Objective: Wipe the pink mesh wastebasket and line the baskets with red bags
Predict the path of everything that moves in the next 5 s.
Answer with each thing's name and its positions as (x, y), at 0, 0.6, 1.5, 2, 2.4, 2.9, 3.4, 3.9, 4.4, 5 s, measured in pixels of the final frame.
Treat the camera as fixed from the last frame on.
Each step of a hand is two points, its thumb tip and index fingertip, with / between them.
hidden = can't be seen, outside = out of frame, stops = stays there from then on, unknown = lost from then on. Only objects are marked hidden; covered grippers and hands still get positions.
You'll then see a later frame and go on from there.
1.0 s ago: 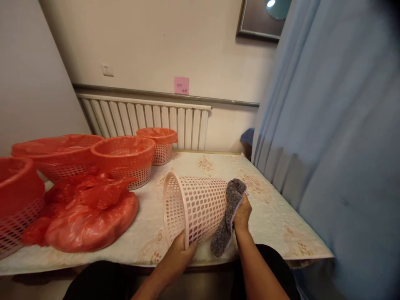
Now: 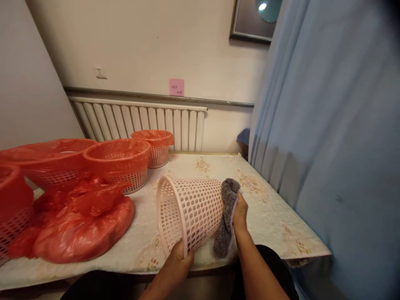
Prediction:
pink mesh wastebasket: (189, 213) (185, 205) (185, 210) (188, 216) (185, 212) (186, 215) (183, 213) (187, 215) (184, 211) (187, 214)
gray cleaning cloth: (227, 215) (195, 228) (201, 221) (227, 215) (213, 218) (213, 222) (215, 218) (208, 223) (216, 217) (213, 221)
left hand: (197, 249)/(203, 236) (198, 251)/(206, 243) (197, 242)/(203, 231) (198, 260)/(207, 250) (194, 237)/(197, 222) (196, 250)/(202, 239) (194, 235)/(198, 221) (199, 254)/(206, 243) (195, 231)/(197, 217) (197, 257)/(204, 246)
right hand: (233, 192)/(228, 194) (193, 228)/(188, 212) (204, 217)/(197, 208) (231, 193)/(228, 195) (219, 202)/(212, 199) (215, 202)/(211, 197) (219, 201)/(215, 199) (211, 204)/(206, 197) (222, 200)/(215, 199) (215, 202)/(210, 196)

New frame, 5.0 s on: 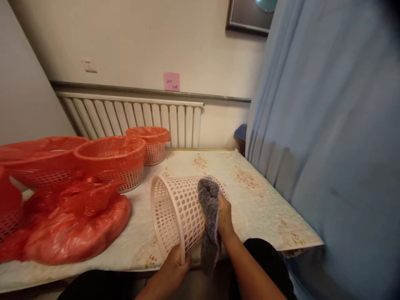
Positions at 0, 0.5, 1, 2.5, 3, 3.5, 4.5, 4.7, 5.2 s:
pink mesh wastebasket: (184, 212) (183, 208) (186, 211) (183, 207) (186, 211) (182, 208) (182, 206) (180, 203) (184, 211)
gray cleaning cloth: (210, 217) (207, 215) (209, 220) (215, 216) (209, 220) (214, 216) (213, 216) (196, 223) (213, 218)
left hand: (195, 254)/(202, 242) (192, 229)/(194, 212) (197, 251)/(203, 236) (197, 229)/(198, 212) (198, 252)/(206, 241) (197, 226)/(198, 210) (198, 226)/(199, 210) (198, 230)/(203, 219) (200, 260)/(209, 239)
right hand: (213, 198)/(207, 192) (214, 200)/(205, 197) (211, 200)/(207, 194) (225, 195)/(215, 194) (212, 201)/(207, 195) (223, 196)/(215, 196) (220, 197)/(212, 199) (197, 215)/(192, 211) (221, 195)/(214, 195)

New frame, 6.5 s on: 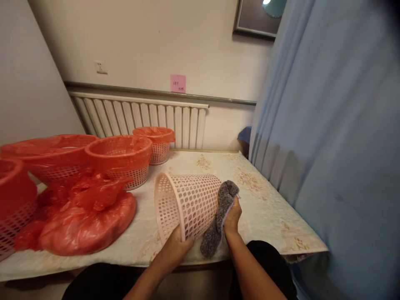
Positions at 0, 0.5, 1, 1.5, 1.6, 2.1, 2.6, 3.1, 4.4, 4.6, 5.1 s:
pink mesh wastebasket: (187, 208) (185, 201) (189, 209) (184, 199) (184, 201) (187, 209) (182, 198) (185, 210) (188, 211) (187, 205) (184, 204)
gray cleaning cloth: (221, 216) (196, 226) (225, 215) (196, 222) (195, 224) (223, 215) (193, 224) (217, 216) (227, 215) (220, 216) (193, 227)
left hand: (197, 237)/(201, 220) (200, 232)/(203, 229) (197, 254)/(206, 236) (198, 232)/(202, 226) (199, 239)/(204, 233) (196, 250)/(202, 228) (196, 229)/(200, 226) (191, 261)/(204, 240) (194, 262)/(204, 242) (195, 228)/(196, 213) (197, 249)/(203, 245)
right hand: (234, 195)/(225, 196) (195, 221)/(189, 211) (238, 193)/(230, 194) (195, 220)/(192, 210) (194, 222)/(190, 211) (236, 194)/(228, 195) (192, 222)/(189, 214) (227, 195)/(220, 196) (240, 192)/(232, 194) (234, 196)/(227, 197) (191, 222)/(184, 213)

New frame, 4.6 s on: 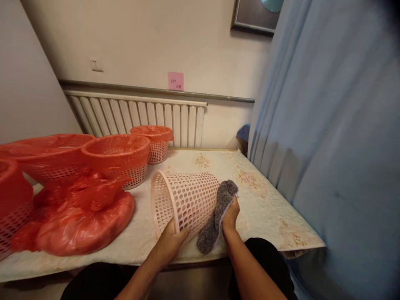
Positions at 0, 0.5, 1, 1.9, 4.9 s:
pink mesh wastebasket: (185, 203) (182, 203) (180, 213) hidden (187, 205)
gray cleaning cloth: (218, 214) (190, 226) (217, 207) (195, 235) (220, 258)
left hand: (193, 227)/(194, 211) (195, 248)/(201, 244) (186, 257)/(202, 241) unknown
right hand: (233, 194)/(225, 195) (189, 221)/(182, 212) (220, 184)/(218, 186) (197, 228)/(195, 222) (225, 229)/(224, 225)

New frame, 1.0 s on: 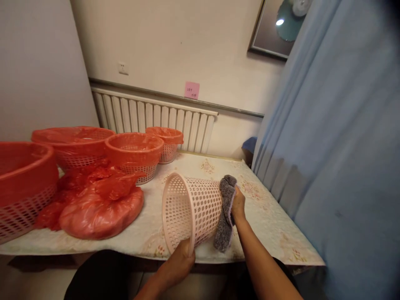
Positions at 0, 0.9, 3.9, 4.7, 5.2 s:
pink mesh wastebasket: (192, 210) hidden (199, 203) stops
gray cleaning cloth: (226, 210) (208, 231) (225, 258) hidden hidden
right hand: (230, 188)/(228, 191) (210, 224)/(208, 219) (231, 232)/(229, 228) unknown

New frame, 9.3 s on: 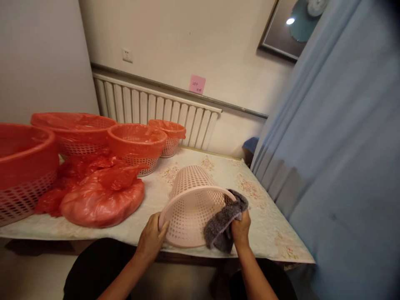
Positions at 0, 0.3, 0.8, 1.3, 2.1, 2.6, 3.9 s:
pink mesh wastebasket: (195, 207) (192, 207) (189, 207) (188, 208) (186, 206) (187, 208) (198, 201)
gray cleaning cloth: (225, 221) (213, 198) (218, 207) (209, 238) (217, 218) (205, 241) (236, 239)
left hand: (166, 220)/(165, 214) (174, 207)/(179, 193) (168, 211)/(179, 195) (155, 218)/(162, 201) (158, 215)/(163, 198) (155, 225)/(155, 218) (172, 218)/(174, 216)
right hand: (233, 209)/(232, 203) (220, 193)/(214, 190) (225, 201)/(223, 193) (220, 227)/(221, 221) (224, 211)/(225, 203) (214, 231)/(214, 228) (241, 238)/(242, 231)

